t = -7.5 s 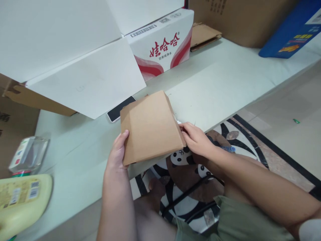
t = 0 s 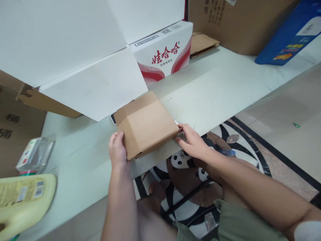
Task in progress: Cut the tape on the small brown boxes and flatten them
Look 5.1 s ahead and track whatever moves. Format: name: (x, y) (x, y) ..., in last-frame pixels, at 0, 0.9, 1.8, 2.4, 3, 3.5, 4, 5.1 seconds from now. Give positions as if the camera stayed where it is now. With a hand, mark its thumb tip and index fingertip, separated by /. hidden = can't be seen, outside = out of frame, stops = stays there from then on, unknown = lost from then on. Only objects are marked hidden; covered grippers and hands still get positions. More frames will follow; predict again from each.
small brown cardboard box: (146, 125) (148, 125) (146, 125) (145, 125) (145, 124) (144, 125) (140, 115) (137, 112)
left hand: (123, 133)/(122, 137) (128, 131)/(129, 130) (127, 132)/(126, 131) (128, 133)/(127, 130) (128, 133)/(126, 130) (125, 133)/(124, 132) (122, 136)/(122, 129) (118, 134)/(120, 131)

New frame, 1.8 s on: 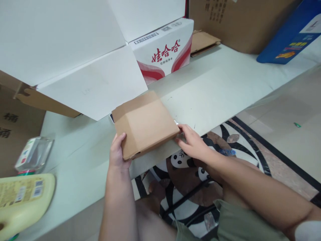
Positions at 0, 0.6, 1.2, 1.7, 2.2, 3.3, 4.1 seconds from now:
small brown cardboard box: (145, 125) (145, 124) (145, 124) (144, 124) (140, 114) (136, 112) (145, 117)
silver utility knife: (179, 126) (181, 131) (178, 125) (178, 129) (177, 132) (177, 131) (195, 140)
left hand: (127, 132)/(126, 130) (127, 133)/(126, 130) (127, 132)/(126, 130) (124, 133)/(123, 132) (121, 135)/(121, 129) (117, 133)/(119, 130) (152, 130)/(148, 127)
right hand: (177, 139)/(174, 130) (181, 136)/(178, 129) (178, 138)/(174, 128) (177, 139)/(172, 127) (175, 139)/(172, 128) (176, 136)/(173, 128) (164, 146)/(176, 117)

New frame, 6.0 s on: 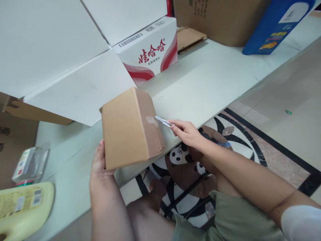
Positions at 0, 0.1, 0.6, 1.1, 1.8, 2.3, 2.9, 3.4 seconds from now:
small brown cardboard box: (130, 129) (133, 130) (135, 131) (135, 131) (134, 129) (134, 129) (124, 122) (137, 126)
silver utility knife: (166, 123) (166, 123) (166, 125) (166, 123) (165, 122) (163, 124) (175, 120) (170, 113)
left hand: (104, 139)/(110, 139) (107, 142)/(111, 139) (113, 140)/(114, 139) (113, 135)/(115, 138) (112, 138)/(115, 137) (109, 135)/(112, 138) (95, 140)/(97, 134) (110, 136)/(115, 135)
right hand: (170, 127)/(162, 123) (170, 127)/(162, 124) (169, 128)/(163, 128) (170, 127)/(163, 124) (170, 127)/(163, 124) (169, 129)/(161, 127) (175, 125)/(171, 115) (169, 137)/(163, 124)

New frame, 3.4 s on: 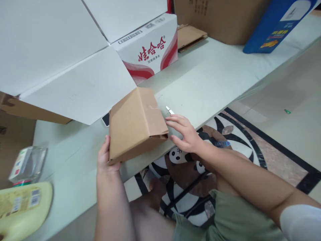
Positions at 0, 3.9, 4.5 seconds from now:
small brown cardboard box: (136, 125) (142, 119) (138, 112)
right hand: (170, 136)/(163, 123) (175, 120)/(175, 123) (176, 123)/(176, 110)

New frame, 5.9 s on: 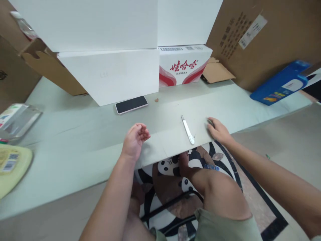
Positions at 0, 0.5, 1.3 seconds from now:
left hand: (142, 126)/(143, 129) (118, 139)/(118, 134) (115, 154)/(111, 145)

